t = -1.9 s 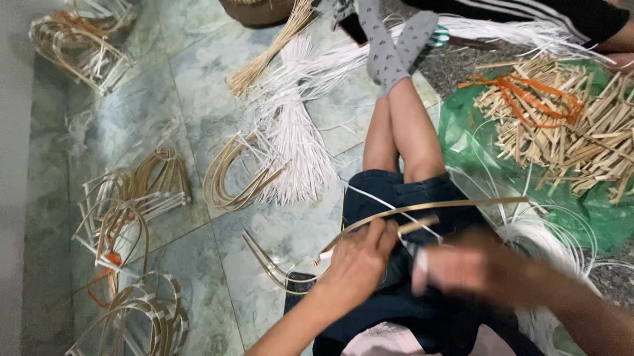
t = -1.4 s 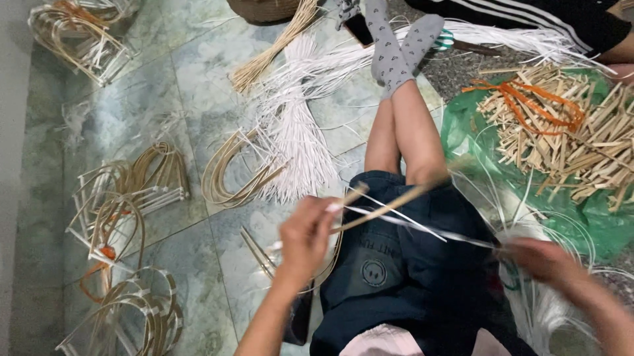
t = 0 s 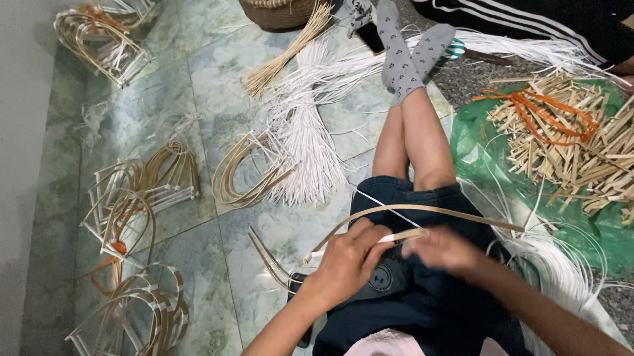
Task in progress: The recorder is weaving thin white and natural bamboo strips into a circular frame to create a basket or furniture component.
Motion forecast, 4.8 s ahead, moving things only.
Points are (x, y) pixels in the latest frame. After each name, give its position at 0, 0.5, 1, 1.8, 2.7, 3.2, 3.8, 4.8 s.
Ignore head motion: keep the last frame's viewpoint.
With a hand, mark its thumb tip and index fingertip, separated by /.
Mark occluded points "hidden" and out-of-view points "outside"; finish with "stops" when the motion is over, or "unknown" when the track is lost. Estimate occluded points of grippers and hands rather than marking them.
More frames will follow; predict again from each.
white binding strip: (391, 238) (406, 246) (405, 246) (440, 216) (421, 252) (416, 236) (413, 252) (458, 280)
left hand: (387, 245)/(389, 235) (400, 256)/(400, 244) (400, 256)/(402, 244) (401, 259)/(405, 247) (407, 248)/(409, 242) (414, 263)/(416, 251) (409, 261)/(410, 254) (410, 270)/(420, 264)
right hand: (418, 256)/(408, 256) (421, 243)/(418, 253) (425, 251)/(410, 242) (436, 280)/(430, 287) (439, 265)/(428, 244) (424, 222)/(422, 235) (430, 256)/(425, 265) (438, 230)/(432, 241)

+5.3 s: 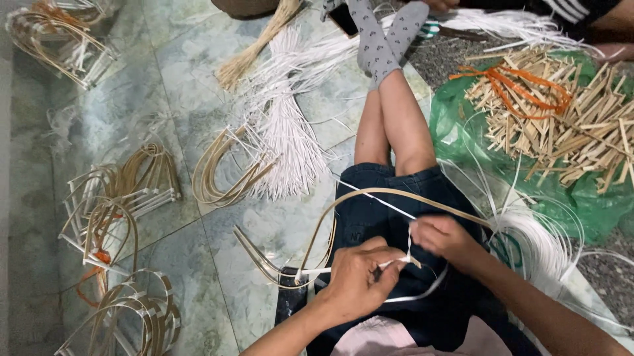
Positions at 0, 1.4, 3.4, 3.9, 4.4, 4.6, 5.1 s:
bent bamboo arch frame with crossbar: (367, 191) (358, 192) (318, 263) (331, 247) (300, 274) (289, 276) (315, 269)
white binding strip: (431, 287) (498, 279) (448, 208) (449, 214) (451, 222) (452, 226) (450, 227)
left hand: (400, 266)/(406, 258) (435, 238)/(444, 232) (394, 237)/(387, 223) (420, 186)/(422, 175) (417, 252)/(419, 241) (418, 281)/(404, 260) (428, 287)/(412, 269)
right hand: (412, 228)/(420, 243) (446, 241)/(438, 232) (450, 189)/(439, 193) unknown

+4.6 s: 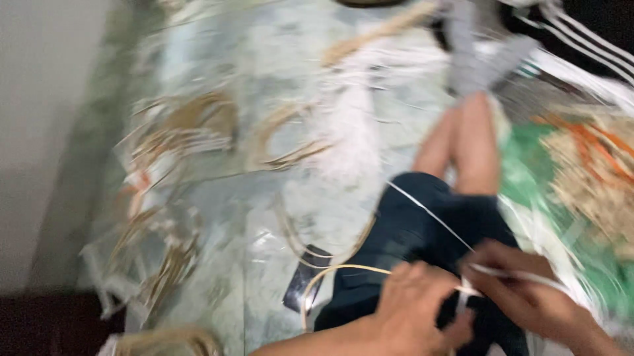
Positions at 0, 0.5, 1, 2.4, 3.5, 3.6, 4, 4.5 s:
bent bamboo arch frame with crossbar: (332, 268) (367, 271) (367, 281) (377, 279) (363, 284) (362, 286) (370, 281) (365, 288)
white binding strip: (515, 276) (520, 277) (515, 290) (529, 319) (464, 323) (462, 325) (475, 343) (462, 314)
left hand: (466, 318)/(458, 293) (478, 329)/(467, 305) (460, 320)/(443, 307) (484, 317)/(478, 313) (468, 308)/(465, 301) (468, 310)/(467, 304) (465, 326)/(492, 320) (469, 315)/(484, 307)
right hand: (470, 275)/(472, 266) (471, 275)/(474, 276) (468, 281)/(475, 286) (477, 296)/(479, 302) (475, 334)/(464, 322) (477, 342)/(469, 328) outside (468, 326)/(473, 338)

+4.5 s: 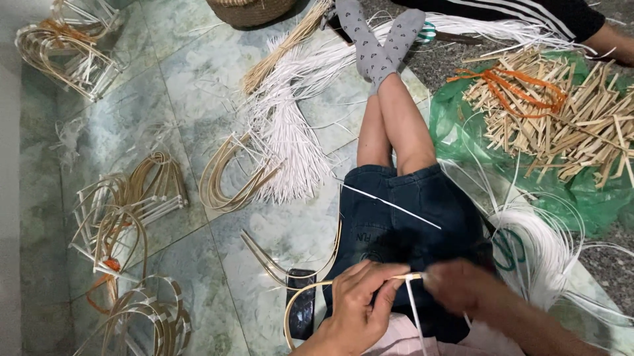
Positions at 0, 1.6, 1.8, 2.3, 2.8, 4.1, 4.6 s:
bent bamboo arch frame with crossbar: (302, 289) (396, 269) (398, 276) (387, 275) (385, 264) (407, 278) (356, 270)
white binding strip: (421, 277) (500, 256) (503, 259) (402, 230) hidden (415, 240) (385, 209)
left hand: (398, 279)/(406, 267) (392, 251)/(399, 238) (393, 253)/(400, 241) (370, 222)/(376, 210) (354, 204)/(359, 194) (393, 232)/(402, 225) (378, 222)/(387, 209)
right hand: (428, 286)/(436, 295) (414, 252)/(411, 244) (418, 250)/(414, 243) (437, 258)/(425, 253) unknown

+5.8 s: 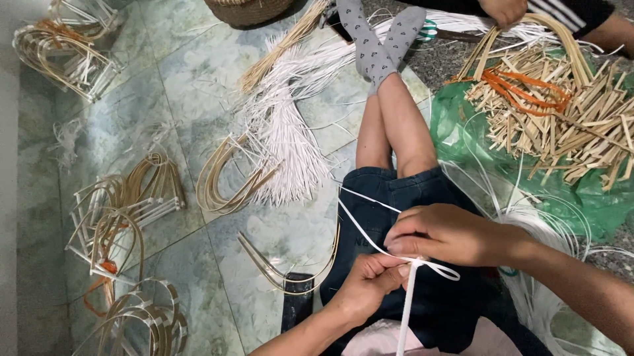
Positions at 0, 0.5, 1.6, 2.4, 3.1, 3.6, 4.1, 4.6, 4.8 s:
bent bamboo arch frame with crossbar: (406, 311) (341, 299) (385, 320) (401, 308) (414, 326) (422, 329) (315, 233) (270, 209) (258, 196)
white binding strip: (386, 252) (383, 242) (385, 252) (369, 238) (378, 251) (408, 255) (401, 169) (338, 228) (353, 209)
left hand: (408, 270)/(420, 265) (392, 255)/(409, 248) (397, 276)/(413, 271) (391, 266)/(403, 253) (414, 289)/(428, 290) (435, 290)/(455, 283) (317, 181)/(327, 171) (252, 180)/(255, 175) (255, 182)/(256, 168)
right hand: (397, 247)/(391, 245) (432, 268)/(425, 257) (422, 258)/(420, 256) (415, 256)/(417, 265) (384, 259)/(400, 264) (338, 177)/(350, 180) (474, 129)/(474, 145) (431, 262)/(430, 262) (507, 240)/(508, 238)

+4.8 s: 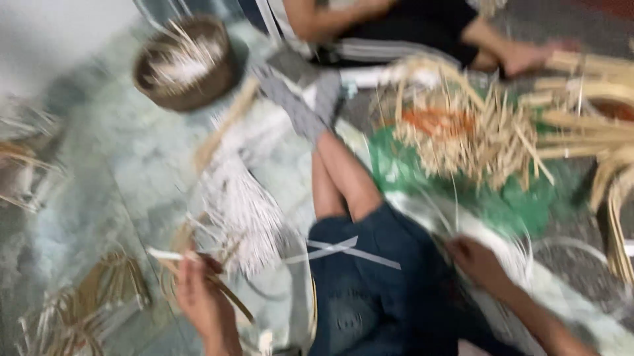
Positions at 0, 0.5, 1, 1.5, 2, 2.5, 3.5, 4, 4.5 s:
bent bamboo arch frame with crossbar: (203, 272) (245, 221) (273, 222) (304, 191) (317, 196) (188, 210) (175, 266) stops
white binding strip: (307, 255) (308, 252) (320, 244) (351, 238) (368, 225) (337, 238) (337, 238) (320, 221) hidden
green-handled scissors: (458, 258) (458, 252) (471, 256) (429, 284) (390, 284) (438, 226) hidden hidden (439, 262)
short white strip offcut: (359, 254) (359, 254) (359, 254) (359, 254) (359, 254) (359, 254) (359, 254) (313, 277) hidden
left hand: (197, 258)/(196, 244) (257, 252)/(246, 239) (284, 250)/(278, 240) (337, 246)/(339, 238) (352, 251)/(355, 243) (255, 233)/(253, 221) (227, 275)/(215, 270) (300, 263)/(297, 254) (285, 269)/(274, 260)
right hand: (449, 246)/(450, 244) (459, 261)/(463, 251) (467, 264)/(469, 250) (438, 282)/(424, 270) (379, 299)/(373, 286) (433, 231)/(429, 235) (350, 245)/(339, 211) (308, 278)/(290, 239) (350, 223)/(343, 204)

